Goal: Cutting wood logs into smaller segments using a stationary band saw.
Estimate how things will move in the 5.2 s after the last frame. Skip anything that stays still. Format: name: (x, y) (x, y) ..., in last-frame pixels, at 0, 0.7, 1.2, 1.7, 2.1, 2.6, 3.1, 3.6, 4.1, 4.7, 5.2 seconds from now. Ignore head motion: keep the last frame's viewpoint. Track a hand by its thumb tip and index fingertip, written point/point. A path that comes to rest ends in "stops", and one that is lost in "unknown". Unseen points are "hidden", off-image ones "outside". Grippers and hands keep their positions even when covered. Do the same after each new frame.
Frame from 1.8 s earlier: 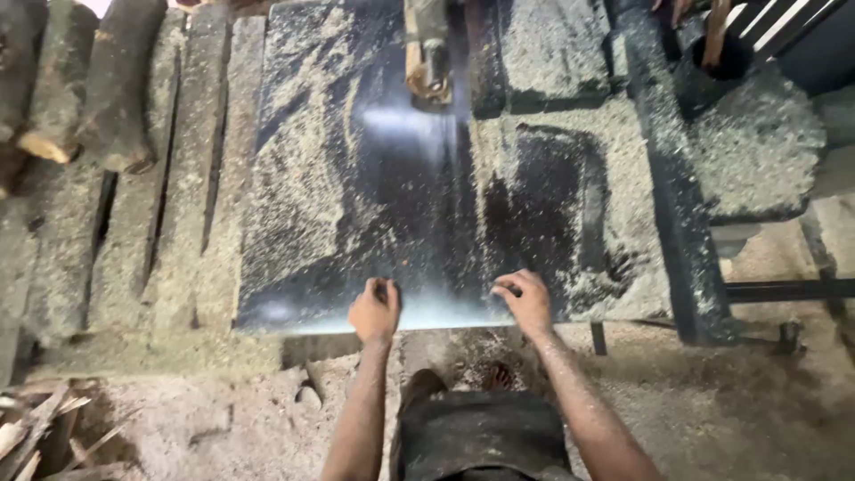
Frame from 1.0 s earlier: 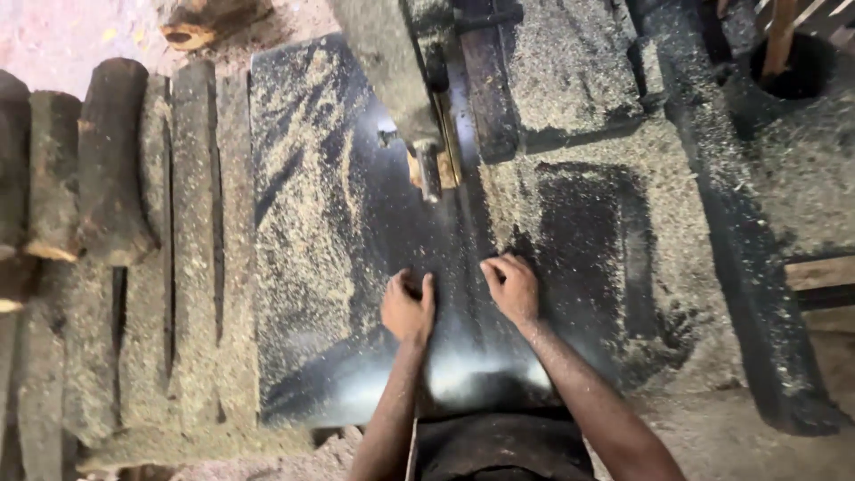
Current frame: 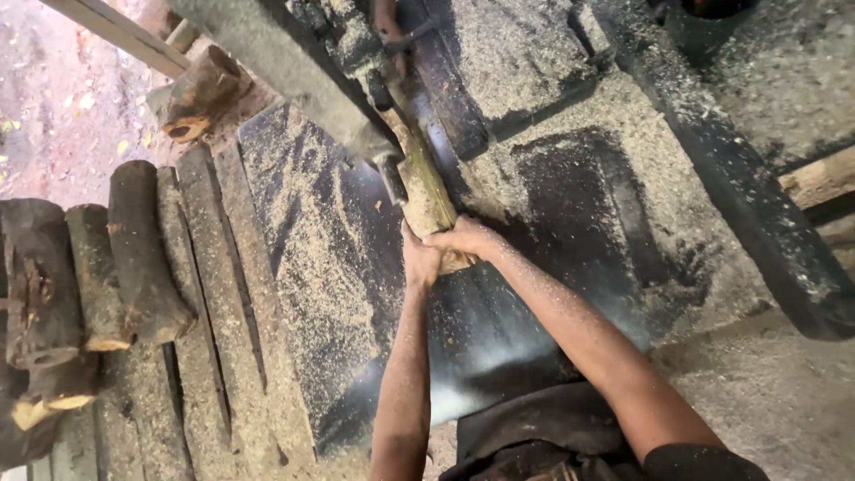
short bark-covered log: (422, 187) (420, 408) outside outside outside outside outside outside outside (372, 162) (388, 248)
thin straight pale wood slab: hidden hidden (495, 323) (483, 323) (446, 375) (414, 408) hidden hidden hidden hidden hidden
left hand: (446, 233)/(403, 215) (494, 414)/(437, 380) (460, 401)/(426, 370) (457, 325)/(453, 270) (368, 389)/(356, 363) (331, 441)/(342, 420) (311, 426)/(274, 415) (402, 357)/(373, 348) (420, 269)/(385, 260) (429, 209)/(389, 194) (457, 291)/(401, 274)
right hand: (428, 243)/(435, 230) (477, 414)/(478, 367) (426, 372)/(438, 300) (504, 351)/(498, 314) (504, 338)/(497, 314) (510, 288)/(505, 287) (538, 291)/(538, 282) (526, 291)/(527, 284) (455, 248)/(459, 239) (415, 217)/(431, 208) (438, 300)/(453, 285)

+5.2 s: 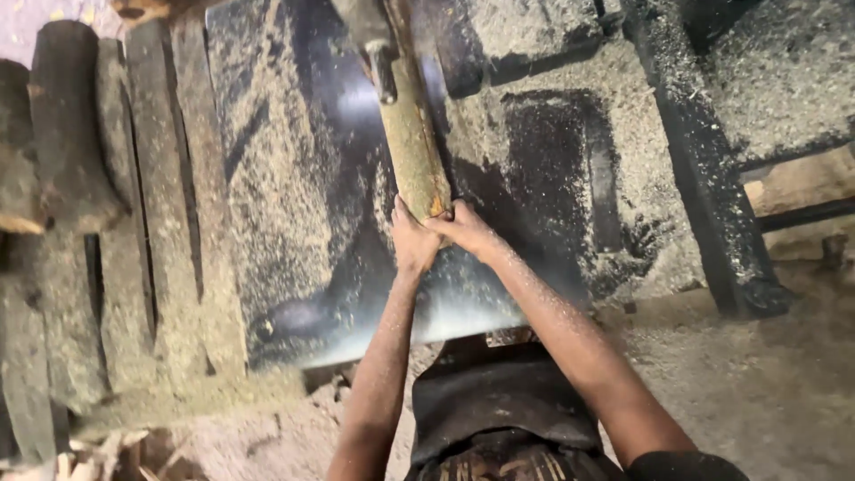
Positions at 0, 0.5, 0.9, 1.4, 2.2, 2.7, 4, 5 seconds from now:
short bark-covered log: (414, 134) (387, 267) (328, 117) (380, 30) (380, 30) (380, 30) (457, 230) (465, 324)
curved pale wood slab: hidden (451, 242) (476, 242) (163, 276) hidden hidden hidden hidden
left hand: (448, 218)/(394, 196) (486, 383)/(448, 334) (414, 209)/(375, 155) (113, 384)/(75, 376) (400, 260)/(368, 247) (387, 215)/(359, 201) (491, 342)/(476, 316) (242, 309)/(241, 309)
right hand: (427, 225)/(441, 217) (481, 320)/(483, 312) (510, 309)/(519, 301) (508, 291)/(508, 273) (490, 260)/(493, 255) (456, 197)/(460, 190) (490, 304)/(523, 272) (458, 332)/(483, 302)

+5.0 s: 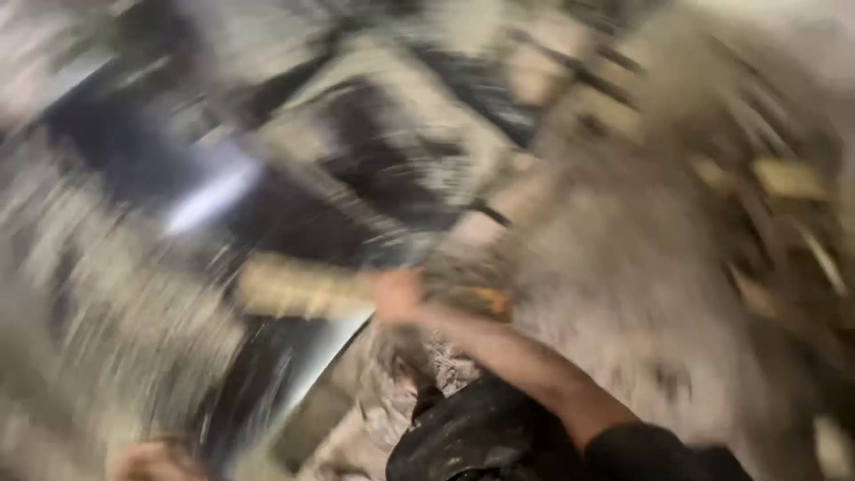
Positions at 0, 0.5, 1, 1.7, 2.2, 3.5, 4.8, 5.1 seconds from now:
short bark-covered log: (367, 294) outside hidden hidden hidden hidden hidden hidden
dark flat scraper strip: (406, 104) (406, 104) (406, 104) (406, 104) (407, 102) (233, 149) (229, 122) (290, 266)
right hand: (371, 307)/(375, 270) outside (755, 468)/(755, 456) (519, 260)/(510, 252) (422, 156)/(435, 126) (229, 184)/(201, 157) (213, 142)/(211, 120) (307, 292)/(293, 273)

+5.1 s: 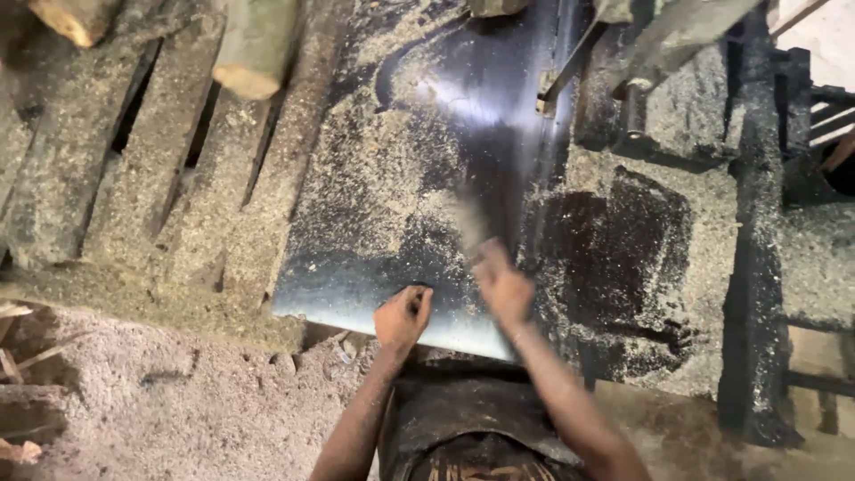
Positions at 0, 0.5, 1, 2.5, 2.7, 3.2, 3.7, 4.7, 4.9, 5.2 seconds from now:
dark flat scraper strip: (472, 227) (706, 266) (677, 272) (692, 301) stops
knobby brown log: (497, 7) (497, 7) (497, 7) (497, 7) (497, 7) (497, 7) (532, 130) (515, 270) (499, 264) (509, 125)
left hand: (429, 291)/(424, 292) (426, 283)/(419, 293) (432, 279)/(419, 290) (432, 274)/(416, 293) (430, 273)/(414, 291) (532, 189)/(501, 134) (558, 195)/(539, 138) (452, 405)/(419, 338) (413, 375)/(400, 359) (448, 243)/(424, 198)
right hand: (478, 263)/(487, 243) (684, 299)/(711, 290) (657, 306)/(673, 300) (589, 305)/(594, 305) (583, 297)/(587, 301) (569, 185)/(556, 195) (548, 155)/(537, 165) (471, 374)/(511, 323) (458, 369)/(470, 328) (498, 235)/(517, 213)

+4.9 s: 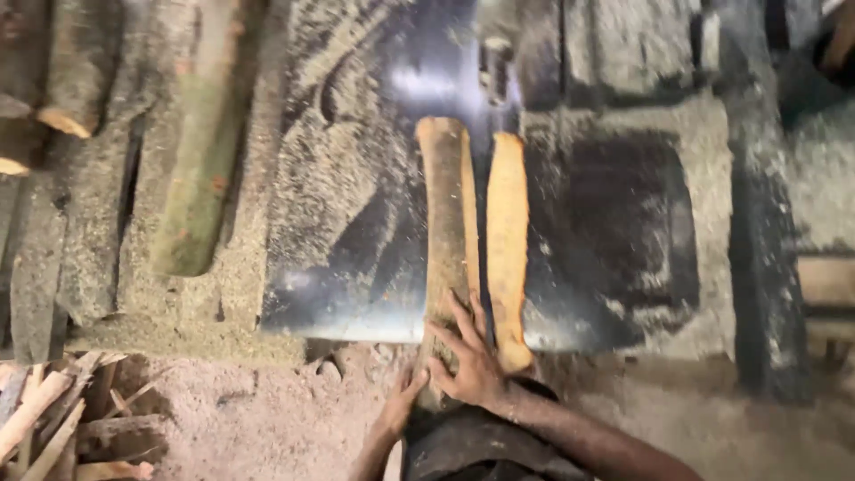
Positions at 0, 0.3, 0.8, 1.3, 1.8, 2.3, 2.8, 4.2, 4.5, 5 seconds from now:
knobby brown log: (449, 254) (391, 127) (486, 31) (486, 31) (486, 31) (486, 31) (486, 31) (501, 192) (408, 265) (153, 60)
rounded orange wood slab: (508, 247) (508, 247) (435, 292) outside hidden hidden hidden hidden hidden hidden
left hand: (423, 373)/(416, 360) (406, 245)/(371, 212) (448, 311)/(477, 259) outside (406, 281)/(382, 260) (414, 273)/(394, 256) (457, 183)/(434, 174) (454, 319)/(422, 265) (445, 355)/(415, 310) (440, 195)/(436, 138)
right hand: (432, 361)/(430, 321) (444, 227)/(460, 199) (486, 339)/(493, 297) (508, 276)/(508, 265) (512, 268)/(512, 260) (514, 269)/(514, 260) (507, 198)/(513, 186) (459, 296)/(475, 284) (515, 320)/(516, 313) (523, 309)/(531, 299)

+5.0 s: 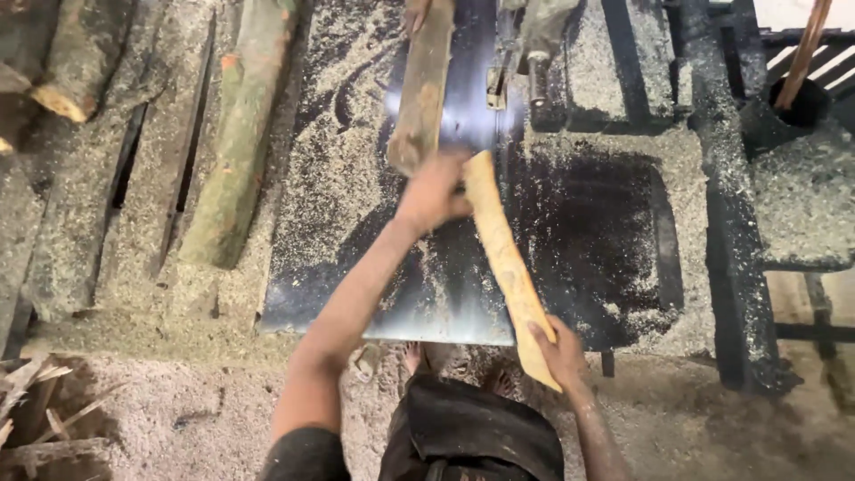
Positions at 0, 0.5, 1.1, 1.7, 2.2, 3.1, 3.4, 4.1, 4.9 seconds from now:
knobby brown log: (423, 83) (423, 83) (423, 83) (423, 83) (423, 83) outside (378, 63) (474, 361) outside
curved yellow wood slab: (509, 267) (146, 267) hidden hidden hidden hidden hidden hidden hidden
left hand: (467, 210)/(469, 158) (124, 340)/(70, 328) (375, 300)/(368, 291) (429, 262)/(423, 274) (429, 235)/(422, 250) (432, 228)/(425, 242) (457, 206)/(452, 219) (506, 403)/(501, 384) (374, 389)/(381, 382)
right hand: (533, 324)/(537, 316) (530, 332)/(528, 323) (535, 293)/(532, 290) (518, 285)/(520, 280) (505, 236)/(511, 235) (487, 140)/(523, 143) (509, 176)/(541, 172) (522, 367)/(555, 330) (506, 369)/(541, 335)

